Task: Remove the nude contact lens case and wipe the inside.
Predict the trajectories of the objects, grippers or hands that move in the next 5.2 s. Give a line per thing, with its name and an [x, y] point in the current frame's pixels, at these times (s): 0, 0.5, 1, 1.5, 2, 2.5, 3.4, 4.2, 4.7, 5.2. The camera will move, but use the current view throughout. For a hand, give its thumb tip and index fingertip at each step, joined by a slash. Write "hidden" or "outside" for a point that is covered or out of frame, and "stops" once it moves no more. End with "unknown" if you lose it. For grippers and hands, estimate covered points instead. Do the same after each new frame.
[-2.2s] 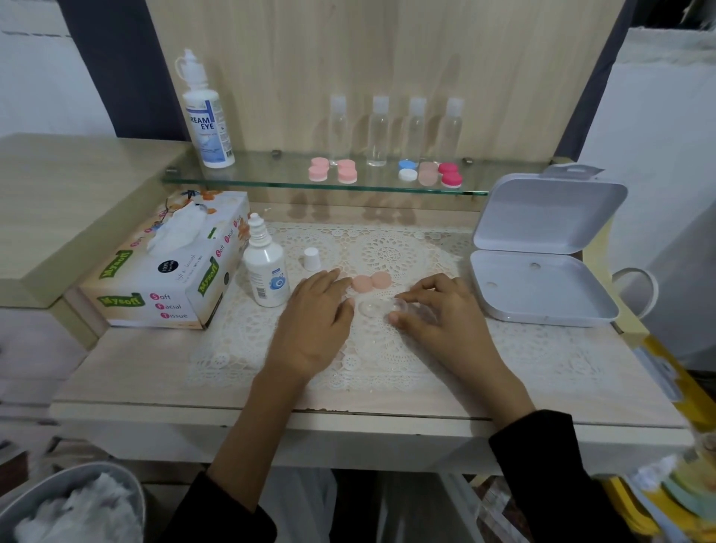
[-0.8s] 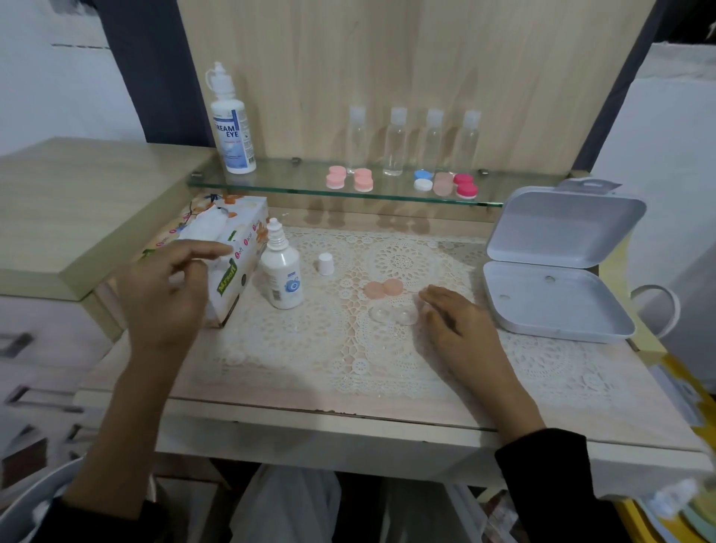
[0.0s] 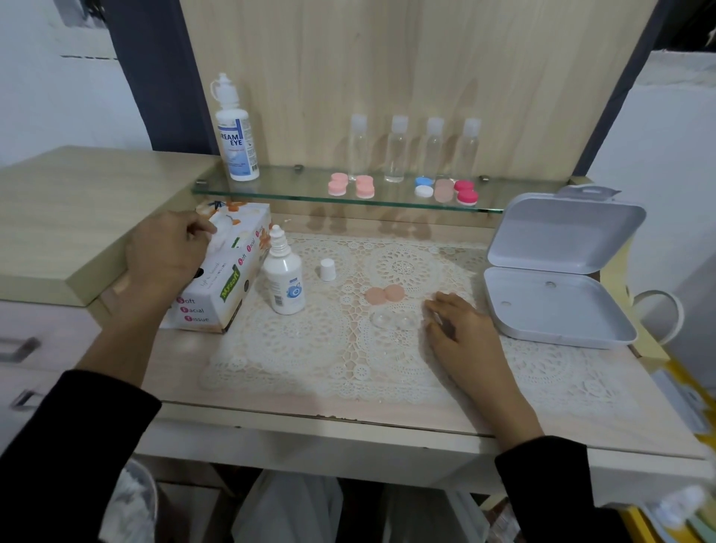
white facial tissue: [217, 226] [204, 210] [171, 191] [222, 211] [336, 291] [373, 307] [379, 315] [391, 317] [388, 317] [375, 311]
left hand: [202, 227]/[213, 225] [170, 205]/[197, 198] [167, 196]/[174, 179] [201, 182]/[204, 175] [350, 291]/[358, 274] [382, 309]/[387, 301] [387, 318]/[388, 311] [386, 315]/[392, 317] [389, 319]/[399, 303] [390, 326]/[382, 307]
right hand: [432, 320]/[425, 299] [432, 320]/[425, 300] [432, 321]/[425, 300] [431, 321]/[424, 301] [430, 312]/[416, 304] [407, 322]/[404, 308] stops

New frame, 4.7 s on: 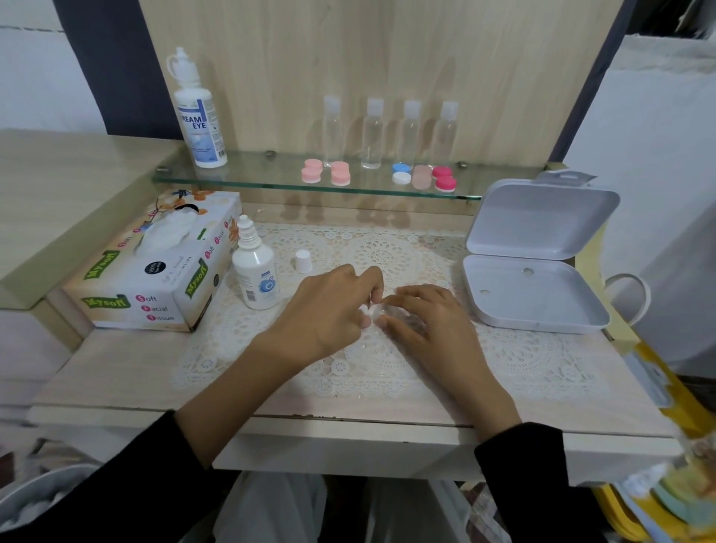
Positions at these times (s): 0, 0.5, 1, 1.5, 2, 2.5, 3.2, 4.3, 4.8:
white facial tissue: [367, 309] [353, 303] [357, 300] [366, 298] [357, 308] [357, 299] [409, 283] [398, 306] [404, 322]
left hand: [368, 311]/[378, 294] [369, 318]/[360, 299] [364, 297]/[366, 288] [363, 307]/[375, 298] [365, 310]/[374, 296] [355, 288]/[361, 280] [363, 284]/[370, 272] [380, 321]/[375, 300] [382, 321]/[372, 305]
right hand: [383, 315]/[382, 301] [382, 315]/[382, 300] [383, 316]/[382, 301] [381, 315]/[380, 301] [382, 316]/[382, 301] [382, 315]/[381, 301] [413, 290]/[409, 284] [406, 301]/[395, 294] [387, 313]/[384, 314]

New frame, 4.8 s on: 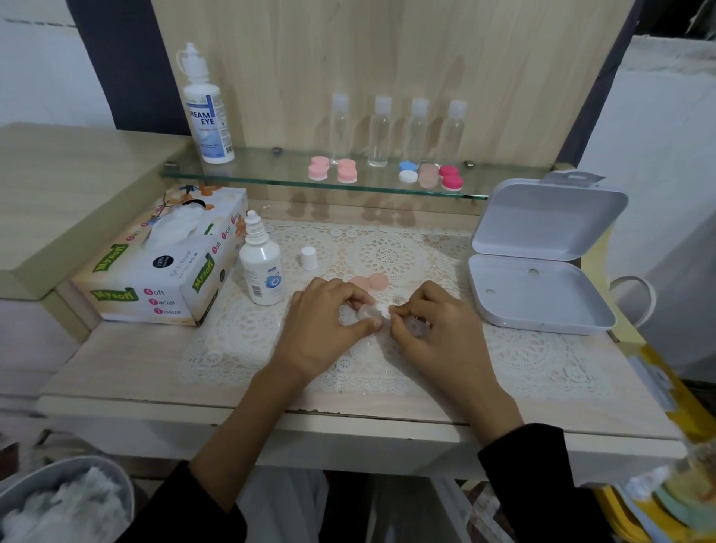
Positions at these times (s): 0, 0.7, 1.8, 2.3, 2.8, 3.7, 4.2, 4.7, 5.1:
white facial tissue: [409, 320] [402, 313] [396, 311] [401, 308] [404, 310] [411, 294] [411, 290] [395, 284] [367, 290]
clear contact lens case base: [378, 312] [376, 312] [375, 313] [376, 313] [376, 313] [378, 312] [376, 298] [369, 298] [357, 304]
left hand: [387, 318]/[377, 303] [386, 319]/[375, 303] [385, 318]/[376, 302] [384, 318]/[376, 304] [385, 319]/[374, 303] [377, 316]/[371, 300] [372, 295]/[371, 303] [356, 281]/[369, 299] [354, 279]/[360, 310]
right hand: [392, 310]/[389, 311] [388, 314]/[389, 313] [383, 309]/[390, 309] [392, 316]/[391, 303] [392, 314]/[390, 309] [411, 290]/[415, 268] [411, 288]/[410, 264] [397, 286]/[397, 273] [367, 299]/[364, 290]

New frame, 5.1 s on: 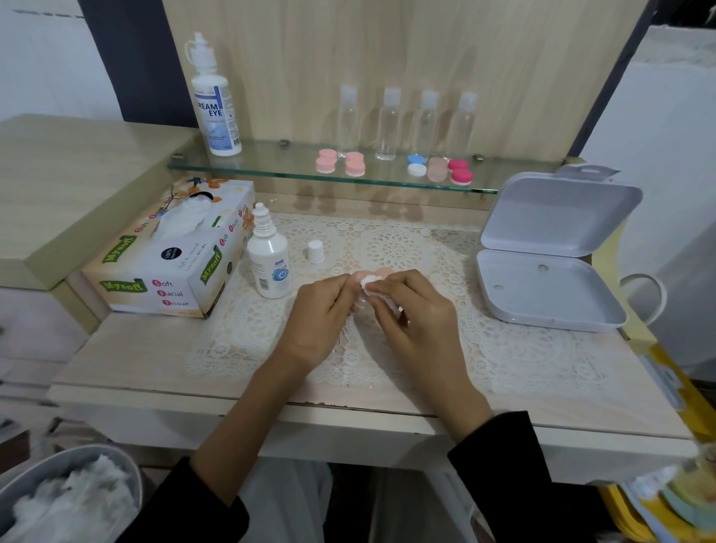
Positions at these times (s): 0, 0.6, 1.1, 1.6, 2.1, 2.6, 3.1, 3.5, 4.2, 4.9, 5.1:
white facial tissue: [375, 284] [382, 290] [410, 301] [362, 289] [409, 302] [411, 291] [411, 289] [404, 286] [248, 312] outside outside
clear contact lens case base: [365, 298] [368, 299] [374, 295] [362, 298] [375, 294] [377, 296] [380, 302] stops
left hand: [361, 273]/[368, 304] [366, 274]/[369, 308] [359, 274]/[370, 298] [360, 275]/[354, 306] [358, 273]/[368, 299] [377, 290]/[370, 296] [380, 302]/[379, 290] [342, 299]/[353, 293] [137, 311]/[154, 304] outside outside
right hand: [374, 293]/[371, 284] [374, 295]/[372, 288] [400, 293]/[399, 287] [362, 304]/[359, 294] [397, 291]/[402, 296] [417, 279]/[416, 272] [414, 281]/[416, 270] [408, 278]/[407, 263] [254, 307]/[251, 291] outside outside

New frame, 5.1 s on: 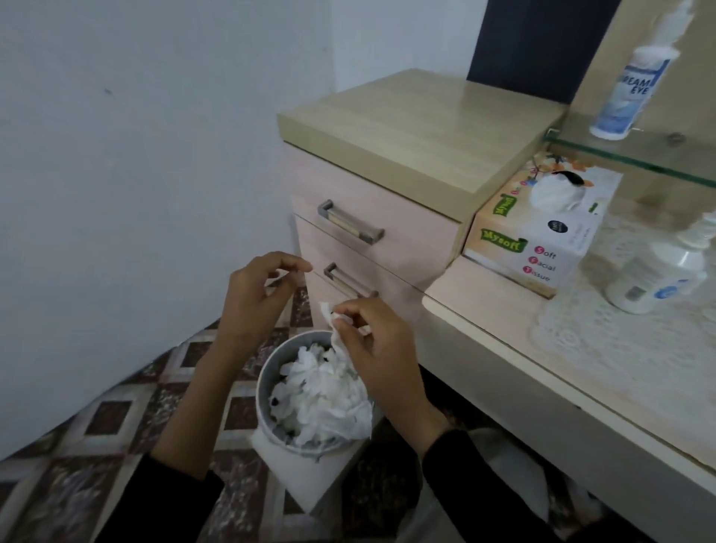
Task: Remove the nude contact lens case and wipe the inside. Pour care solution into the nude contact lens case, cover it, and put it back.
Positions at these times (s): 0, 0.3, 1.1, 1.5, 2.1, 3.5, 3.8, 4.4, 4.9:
white facial tissue: [338, 330] [316, 367] hidden hidden hidden hidden hidden hidden hidden
small white solution bottle: [660, 272] [660, 272] [660, 272] [660, 272] [660, 272] [682, 319] [701, 322] [711, 323] [709, 323]
left hand: [294, 271]/[308, 267] [283, 291]/[299, 286] [544, 280]/[560, 279] outside outside [630, 333]/[699, 304] [648, 322]/outside [666, 320]/outside [663, 319]/outside
right hand: [341, 314]/[338, 315] [324, 327]/[319, 321] [636, 314]/[617, 306] outside outside outside stops

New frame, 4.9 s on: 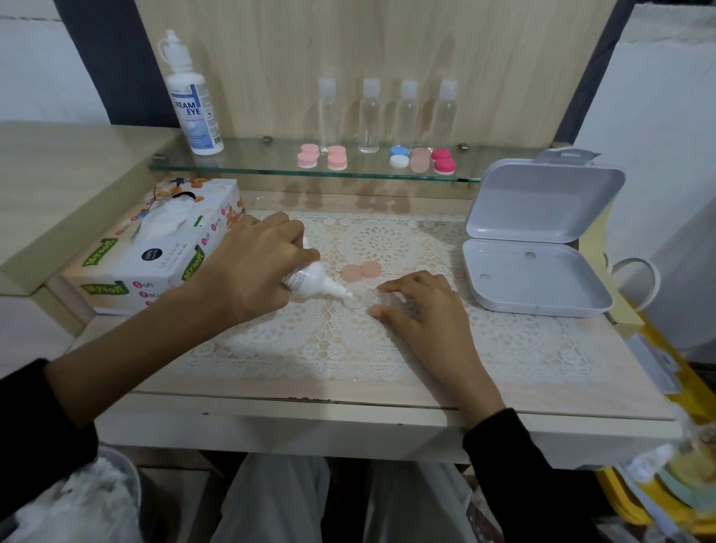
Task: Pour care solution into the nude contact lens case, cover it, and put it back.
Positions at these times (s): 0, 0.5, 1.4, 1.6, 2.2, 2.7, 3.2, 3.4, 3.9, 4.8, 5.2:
small white solution bottle: [307, 278] [305, 278] [331, 276] [335, 276] [335, 276] [332, 277] [295, 249] [273, 247] [262, 244] stops
nude lens case cap: [351, 272] [351, 272] [351, 272] [351, 272] [351, 272] [351, 272] [351, 272] [351, 272] [351, 272] [352, 271] [356, 293]
left hand: [279, 290]/[307, 260] [279, 297]/[305, 262] [313, 279]/[337, 252] [313, 279]/[338, 254] [313, 278]/[335, 258] [317, 279]/[338, 256] [316, 272]/[294, 234] [297, 259]/[272, 230] [289, 264]/[247, 221] [353, 272]/[361, 264] [367, 298]/[371, 280]

